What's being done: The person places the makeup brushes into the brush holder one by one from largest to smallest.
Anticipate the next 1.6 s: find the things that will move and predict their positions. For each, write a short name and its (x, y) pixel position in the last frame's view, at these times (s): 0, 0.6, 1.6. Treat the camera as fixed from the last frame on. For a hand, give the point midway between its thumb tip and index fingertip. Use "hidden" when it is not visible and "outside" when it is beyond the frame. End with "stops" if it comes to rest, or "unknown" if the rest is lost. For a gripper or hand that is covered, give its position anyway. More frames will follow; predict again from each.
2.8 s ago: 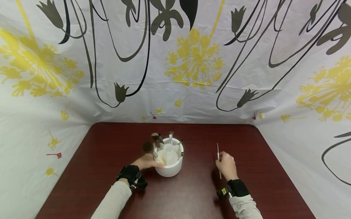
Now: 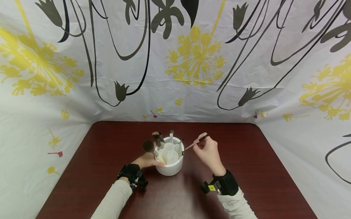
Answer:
thin pink makeup brush: (196, 142) (194, 143) (188, 147)
right hand: (198, 143) (194, 146) (189, 149)

